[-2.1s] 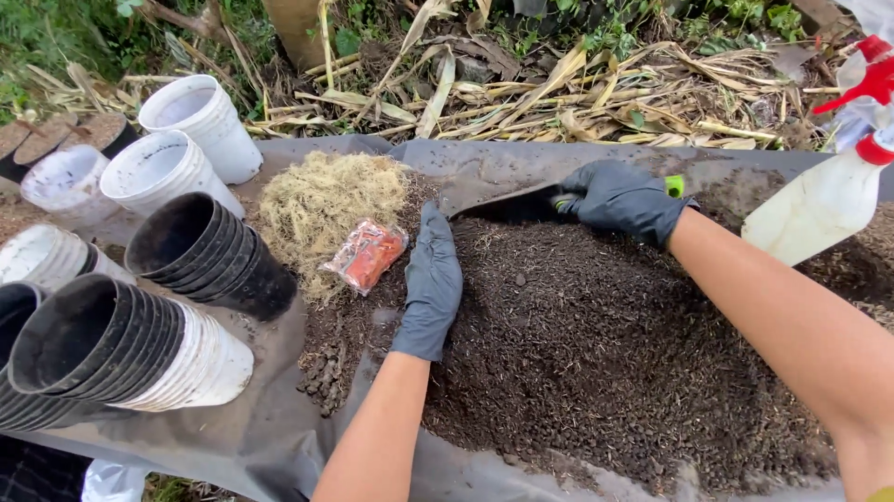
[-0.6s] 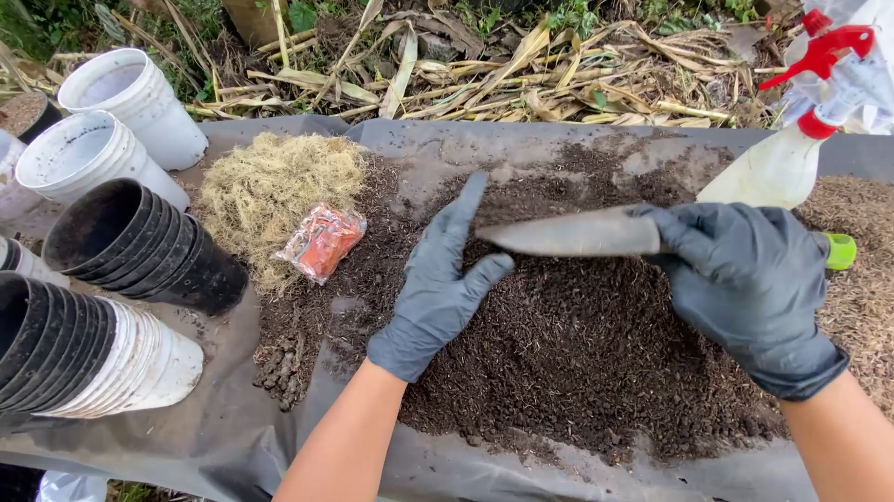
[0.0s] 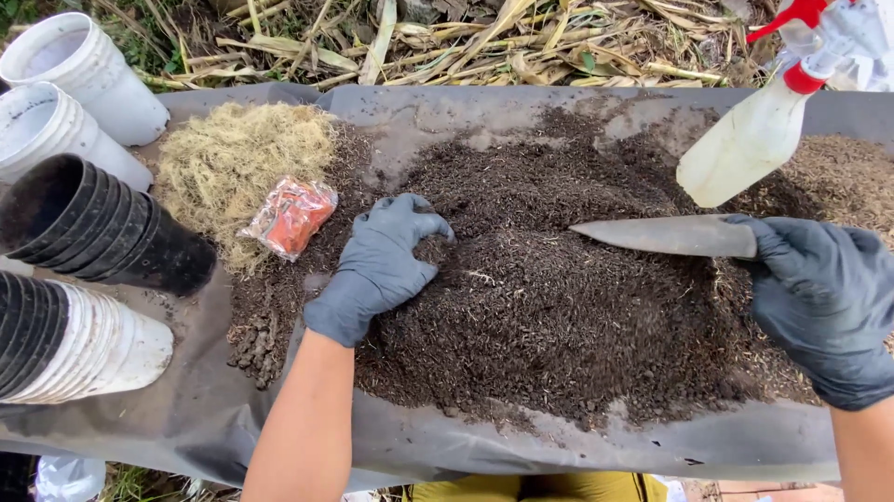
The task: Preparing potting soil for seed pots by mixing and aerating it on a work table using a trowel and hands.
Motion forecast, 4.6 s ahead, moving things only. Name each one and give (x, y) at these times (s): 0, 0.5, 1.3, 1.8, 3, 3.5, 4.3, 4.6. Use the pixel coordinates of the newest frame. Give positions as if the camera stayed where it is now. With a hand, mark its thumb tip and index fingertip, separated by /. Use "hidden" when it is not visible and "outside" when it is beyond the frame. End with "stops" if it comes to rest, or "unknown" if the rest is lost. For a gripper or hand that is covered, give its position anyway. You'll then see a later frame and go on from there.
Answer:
metal trowel with green handle: (719, 237) (574, 288) (683, 260) (691, 383) (512, 377) (644, 265) (649, 263) (656, 251)
pile of dark potting soil: (552, 286) (548, 274) (530, 284) (555, 279) (538, 272) (520, 275) (547, 284) (551, 281)
left hand: (454, 270)/(454, 239) (437, 210)/(445, 178) (455, 232)/(452, 192) (447, 221)/(453, 192) (410, 210)/(424, 202) (390, 221)/(391, 195) (504, 229)/(493, 174) (525, 223)/(527, 175)
right hand: (759, 253)/(736, 215) (654, 304)/(625, 299) (710, 279)/(711, 250) (733, 396)/(736, 369) (582, 382)/(533, 345) (651, 287)/(679, 277) (656, 274)/(690, 260) (676, 272)/(699, 261)

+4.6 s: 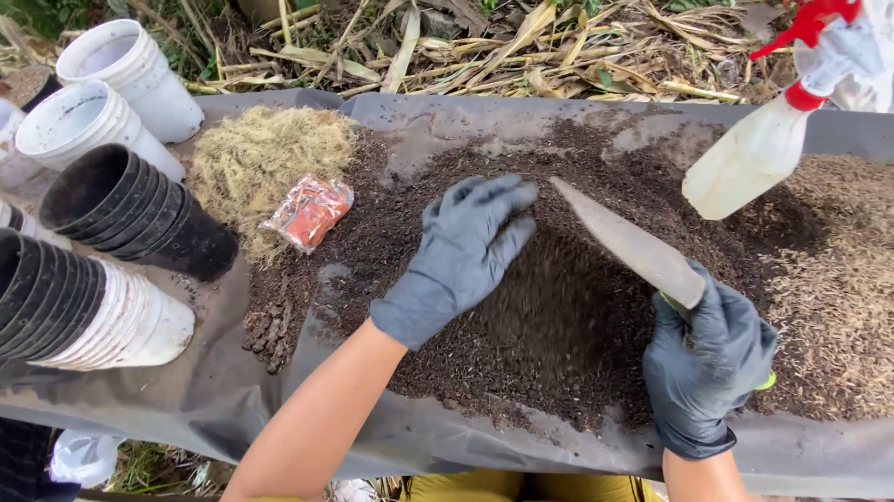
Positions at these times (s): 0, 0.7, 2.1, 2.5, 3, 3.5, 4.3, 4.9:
metal trowel with green handle: (657, 262) (769, 278) (821, 320) (793, 312) (698, 241) (712, 246) (717, 378) (741, 276)
left hand: (528, 230)/(532, 185) (445, 292)/(463, 268) (458, 253)/(447, 211) (459, 254)/(448, 211) (457, 250)/(450, 208) (446, 246)/(432, 190) stops
right hand: (676, 283)/(698, 273) (786, 312)/(835, 314) (830, 351)/(849, 359) (791, 345)/(801, 373) (691, 284)/(703, 276) (715, 274)/(739, 245) (778, 382)/(735, 346) (752, 295)/(768, 277)

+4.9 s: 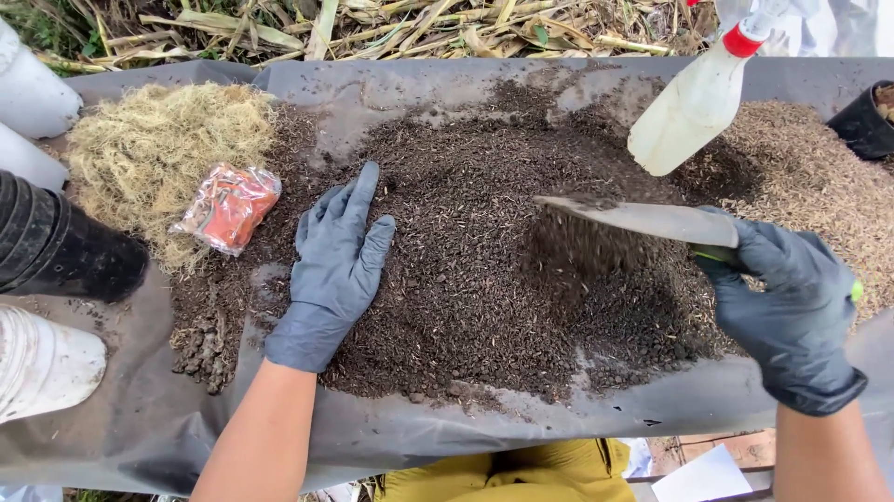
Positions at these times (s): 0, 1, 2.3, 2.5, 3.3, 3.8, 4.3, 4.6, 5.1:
metal trowel with green handle: (687, 226) (702, 232) (422, 358) (472, 272) (591, 327) (544, 108) (468, 114) (469, 115) (601, 140)
left hand: (388, 225)/(372, 168) (377, 223)/(362, 169) (186, 185)/(197, 138) (231, 178)/(245, 136) (363, 207)/(360, 167) (368, 208)/(347, 159) (346, 195)/(304, 155) (315, 193)/(282, 137) (360, 207)/(347, 152)
right hand: (698, 243)/(712, 224) (743, 237)/(710, 203) (459, 353)/(457, 323) (504, 283)/(527, 269) (636, 329)/(606, 297) (562, 111)/(585, 132) (484, 126)/(502, 134) (503, 124)/(503, 110) (611, 146)/(630, 168)

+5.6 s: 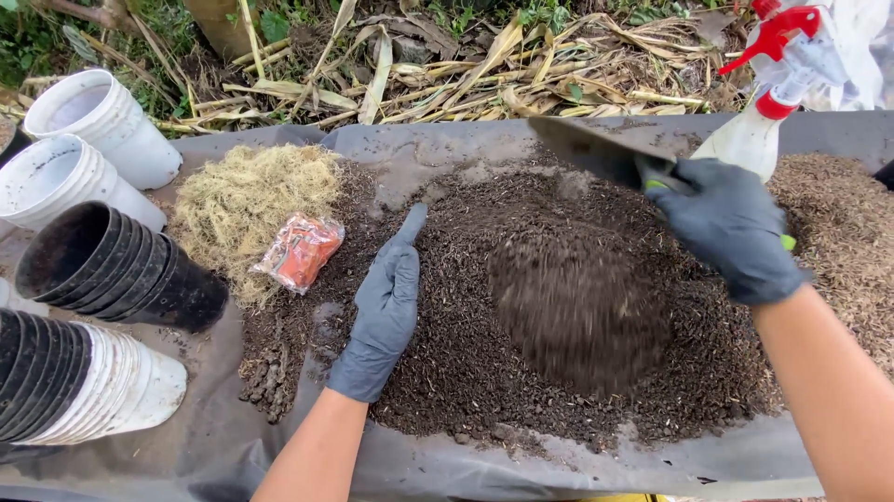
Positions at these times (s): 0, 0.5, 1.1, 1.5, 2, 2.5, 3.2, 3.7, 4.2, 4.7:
metal trowel with green handle: (629, 165) (607, 156) (548, 183) (573, 234) (697, 275) (673, 310) (631, 446) (637, 351) (559, 319) (704, 267)
pile of dark potting soil: (559, 307) (556, 310) (544, 308) (549, 315) (553, 313) (548, 314) (556, 304) (545, 302) (549, 305) (532, 306)
left hand: (414, 255)/(415, 210) (418, 258)/(420, 216) (414, 256)/(412, 222) (419, 263)/(413, 219) (445, 282)/(459, 250) (429, 262)/(438, 233) (397, 254)/(413, 224) (385, 251)/(404, 222) (380, 255)/(406, 224) (409, 259)/(385, 216)
right hand: (648, 184)/(661, 205) (619, 179)/(637, 178) (558, 199)/(559, 203) (630, 226)/(592, 196) (762, 285)/(718, 243) (706, 318)/(712, 311) (679, 446)/(645, 414) (658, 363)/(663, 334) (596, 326)/(600, 322) (703, 281)/(729, 267)

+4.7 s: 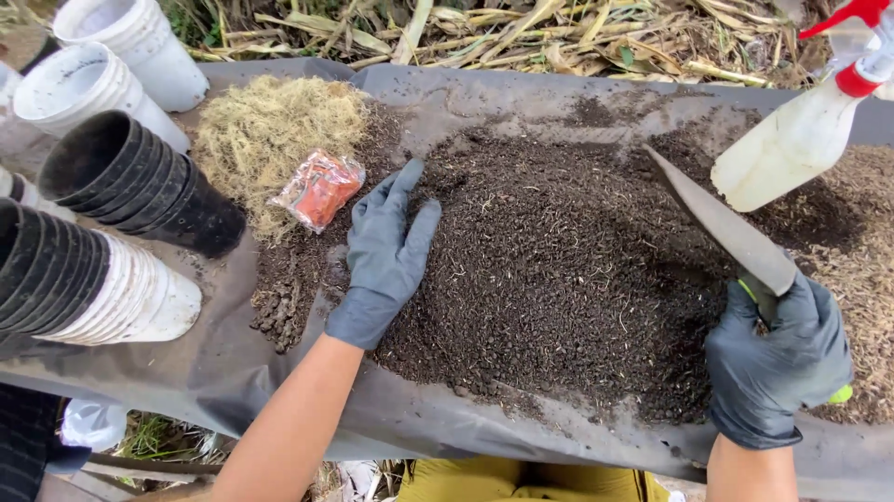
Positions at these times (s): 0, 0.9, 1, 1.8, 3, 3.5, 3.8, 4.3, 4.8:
metal trowel with green handle: (751, 254) (745, 253) (746, 255) (755, 252) (742, 251) (742, 255) (737, 253) (614, 291) (605, 374)
pile of dark potting soil: (559, 272) (582, 284) (575, 282) (581, 287) (575, 282) (574, 280) (570, 276) (578, 265) (583, 267)
left hand: (437, 208)/(417, 161) (569, 198)/(557, 153) (596, 234)/(588, 160) (572, 180)/(606, 152) (604, 211)/(605, 172) (518, 228)/(548, 181) (505, 208)/(512, 182) (428, 166)/(452, 148) (397, 155)/(446, 152)
right hand: (747, 269)/(780, 257) (747, 271)/(783, 252) (749, 270)/(784, 253) (750, 268)/(794, 249) (743, 273)/(780, 251) (746, 273)/(782, 253) (735, 273)/(775, 250) (642, 313)/(644, 305) (655, 395)/(646, 371)

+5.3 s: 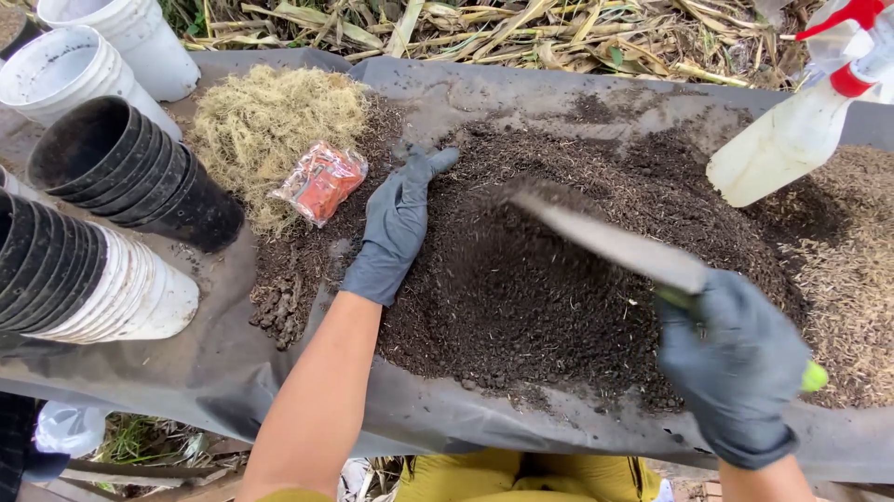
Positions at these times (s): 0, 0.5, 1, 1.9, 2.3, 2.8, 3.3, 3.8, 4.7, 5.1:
metal trowel with green handle: (654, 262) (808, 284) (767, 171) (812, 251) (781, 222) (799, 236) (799, 236) (799, 236) hidden hidden
pile of dark potting soil: (573, 265) (577, 270) (569, 273) (563, 275) (575, 272) (584, 277) (592, 279) (590, 281) (572, 282) (579, 286)
left hand: (418, 156)/(452, 153) (442, 173)/(465, 162) (444, 176)/(468, 164) (451, 171)/(451, 157) (465, 185)/(466, 167) (466, 186)/(466, 169) (465, 183)/(466, 173) (464, 183)/(464, 171) (447, 173)/(421, 136) (433, 167)/(432, 134)
right hand: (672, 282)/(689, 281) (811, 316)/(827, 340) (772, 198)/(787, 234) (805, 283)/(822, 297) (738, 200)/(735, 176) (587, 181)/(551, 150) (628, 151)/(605, 124) (622, 160)/(610, 157) (462, 137)/(482, 138) (469, 185)/(453, 184)

